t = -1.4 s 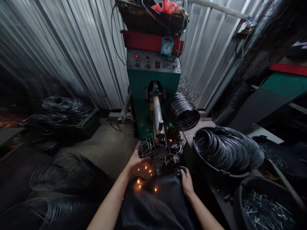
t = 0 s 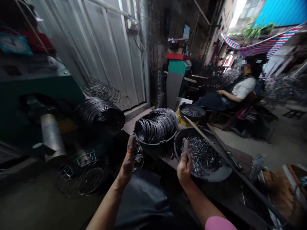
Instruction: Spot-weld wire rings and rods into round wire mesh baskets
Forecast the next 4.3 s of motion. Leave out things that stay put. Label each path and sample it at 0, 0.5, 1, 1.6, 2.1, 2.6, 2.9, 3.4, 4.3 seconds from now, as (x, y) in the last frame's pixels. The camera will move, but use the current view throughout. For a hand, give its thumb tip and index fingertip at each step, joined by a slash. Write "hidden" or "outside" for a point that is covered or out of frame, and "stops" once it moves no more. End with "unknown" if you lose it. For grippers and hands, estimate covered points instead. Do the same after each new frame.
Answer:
round wire mesh basket: (81, 174) (81, 174) (81, 174) (81, 174) (81, 174) (84, 172) (83, 173) (86, 195) (92, 183)
right hand: (184, 152)/(185, 140) (191, 154)/(193, 143) (194, 155)/(196, 145) (188, 157)/(186, 146) (134, 169)/(135, 168) unknown

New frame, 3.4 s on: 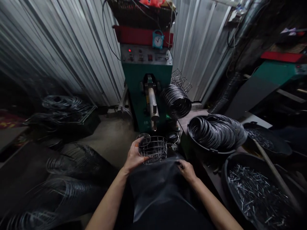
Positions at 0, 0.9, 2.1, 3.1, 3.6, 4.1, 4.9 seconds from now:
round wire mesh basket: (153, 150) (157, 145) (153, 141) (154, 135) (153, 134) (148, 137) (157, 147)
left hand: (151, 155)/(144, 137) (154, 150)/(151, 137) (151, 140)/(150, 130) (151, 135)/(148, 126) (150, 134)/(145, 123) (143, 142)/(135, 132) (154, 153)/(153, 139)
right hand: (177, 164)/(175, 162) (160, 150)/(155, 146) (159, 140)/(153, 138) (165, 149)/(165, 149) (173, 149)/(172, 148) (168, 153)/(164, 151) (161, 150)/(160, 147)

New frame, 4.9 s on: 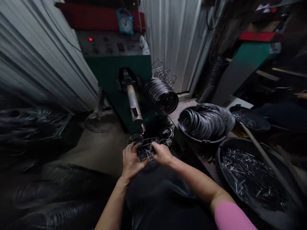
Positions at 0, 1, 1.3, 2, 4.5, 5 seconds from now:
round wire mesh basket: (148, 151) (146, 147) (144, 144) (145, 143) (148, 155) (147, 155)
left hand: (145, 159)/(141, 144) (140, 153)/(139, 142) (140, 147)/(139, 137) (141, 143)/(139, 134) (143, 158)/(136, 146) (146, 161)/(143, 147)
right hand: (153, 154)/(151, 151) (150, 152)/(144, 152) (149, 146)/(143, 145) (149, 142)/(144, 141) (163, 162)/(163, 156) (153, 154)/(153, 152)

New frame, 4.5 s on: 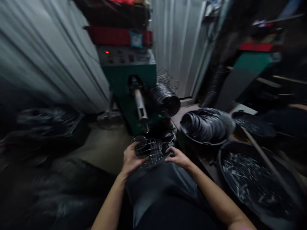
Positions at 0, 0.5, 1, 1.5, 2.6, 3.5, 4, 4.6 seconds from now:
round wire mesh basket: (150, 153) (149, 153) (150, 153) (148, 150) (146, 144) (146, 138) (145, 137) (145, 136)
left hand: (145, 156)/(139, 144) (148, 159)/(145, 145) (147, 159)/(145, 147) (146, 155)/(144, 143) (145, 144)/(143, 135) (145, 139)/(142, 131) (144, 135)/(141, 128) (145, 135)/(142, 127)
right hand: (163, 160)/(164, 154) (154, 152)/(154, 150) (153, 156)/(149, 156) (153, 155)/(149, 154) unknown

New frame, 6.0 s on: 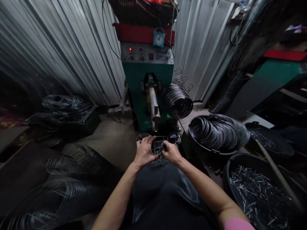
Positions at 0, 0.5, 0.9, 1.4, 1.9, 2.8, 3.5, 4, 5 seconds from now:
round wire mesh basket: (159, 148) (157, 149) (156, 146) (155, 142) (155, 140) (151, 134) (155, 147) (157, 149) (156, 141)
left hand: (156, 155)/(156, 137) (154, 154)/(153, 139) (153, 150)/(152, 137) (155, 142)/(152, 132) (154, 138)/(151, 128) (148, 138)/(139, 125) (151, 157)/(149, 138) (154, 155)/(152, 137) (154, 142)/(152, 128)
right hand: (163, 151)/(161, 149) (160, 155)/(156, 152) (159, 151)/(155, 149) (158, 142)/(155, 141) (159, 137)/(159, 132) (181, 152)/(180, 151) (161, 156)/(160, 151) (160, 152)/(155, 151) (157, 141)/(155, 142)

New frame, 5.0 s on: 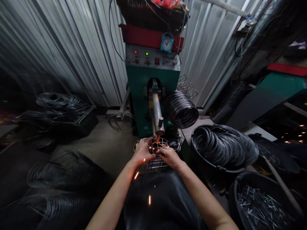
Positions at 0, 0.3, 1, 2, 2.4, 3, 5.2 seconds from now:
round wire mesh basket: (156, 154) (155, 150) hidden (153, 145) (152, 142) (154, 150) (154, 196)
right hand: (158, 155)/(155, 155) (159, 150)/(155, 149) (172, 177)/(170, 175) (168, 138)/(166, 138) (156, 127)/(156, 129) (161, 135)/(165, 138) (190, 136)/(191, 134)

